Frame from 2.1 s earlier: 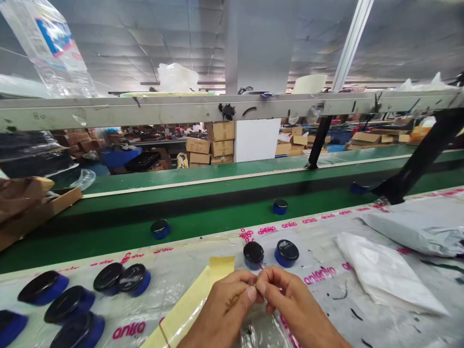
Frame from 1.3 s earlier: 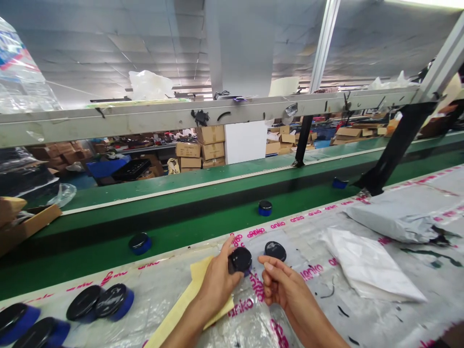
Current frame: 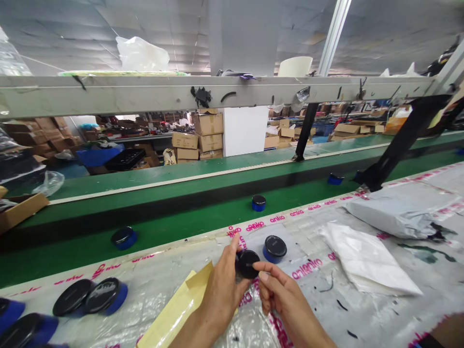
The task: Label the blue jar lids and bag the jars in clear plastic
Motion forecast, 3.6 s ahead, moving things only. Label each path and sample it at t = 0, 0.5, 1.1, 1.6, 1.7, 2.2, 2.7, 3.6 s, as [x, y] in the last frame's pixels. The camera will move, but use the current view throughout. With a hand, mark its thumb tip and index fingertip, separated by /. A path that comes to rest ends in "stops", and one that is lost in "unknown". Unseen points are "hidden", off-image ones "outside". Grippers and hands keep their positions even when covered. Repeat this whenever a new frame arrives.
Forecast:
left hand: [246, 276]/[238, 234] [247, 276]/[239, 235] [247, 277]/[239, 236] [247, 276]/[239, 235] [247, 276]/[240, 236] [241, 276]/[237, 236] [248, 269]/[249, 256] [227, 297]/[247, 311]
right hand: [260, 270]/[253, 268] [259, 271]/[253, 268] [256, 276]/[252, 266] [260, 291]/[251, 271] [262, 289]/[252, 269] [256, 290]/[242, 275] [270, 270]/[266, 257] [229, 280]/[230, 294]

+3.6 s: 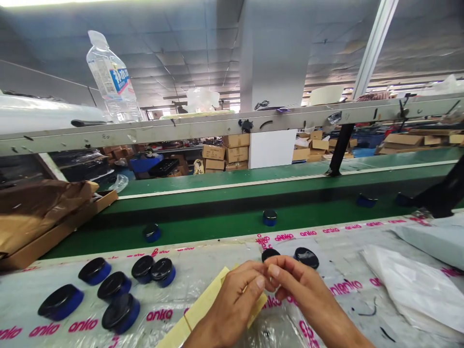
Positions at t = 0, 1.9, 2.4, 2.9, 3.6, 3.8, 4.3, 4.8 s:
blue jar with black lid: [152, 233] [144, 229] [225, 336] [237, 345] outside outside stops
left hand: [266, 275]/[283, 292] [149, 231]/[142, 215] [228, 337]/[208, 308] outside/[216, 313] outside/[219, 334] outside/[223, 341] outside/[220, 343] outside/[220, 343]

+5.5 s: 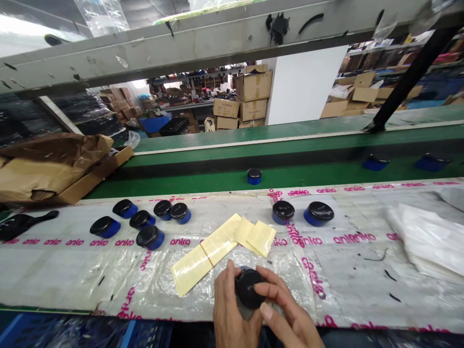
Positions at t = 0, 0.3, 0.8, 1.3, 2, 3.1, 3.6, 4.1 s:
blue jar with black lid: [250, 289] [251, 289] [250, 289] [251, 289] [251, 288] [248, 284] [304, 259] [319, 233]

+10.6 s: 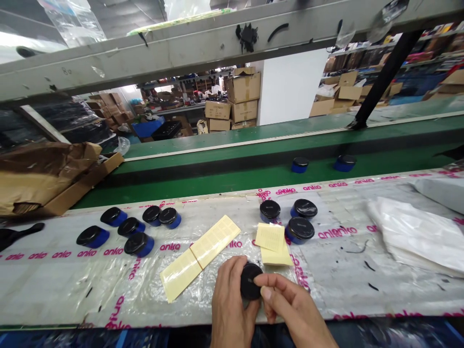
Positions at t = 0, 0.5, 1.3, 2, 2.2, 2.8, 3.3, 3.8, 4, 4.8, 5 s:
left hand: [247, 291]/[245, 259] [249, 290]/[245, 260] [249, 290]/[245, 259] [248, 289]/[244, 260] [254, 292]/[245, 260] [253, 294]/[246, 260] [253, 295]/[246, 262] [254, 296]/[246, 263] [254, 296]/[247, 263] [248, 292]/[244, 262] [246, 285]/[246, 262]

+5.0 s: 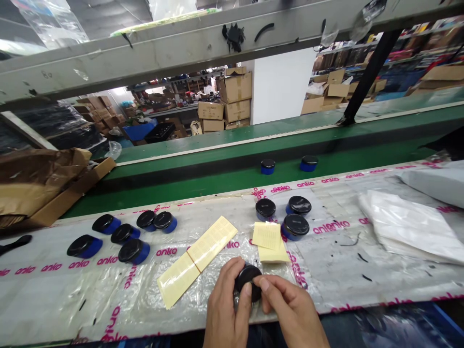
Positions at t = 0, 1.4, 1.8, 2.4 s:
blue jar with black lid: [249, 282] [247, 280] [248, 285] [328, 221]
left hand: [244, 286]/[243, 263] [253, 274]/[242, 261] unknown
right hand: [260, 277]/[253, 288] [277, 289]/[270, 273] [256, 288]/[252, 267] [327, 224]/[339, 208]

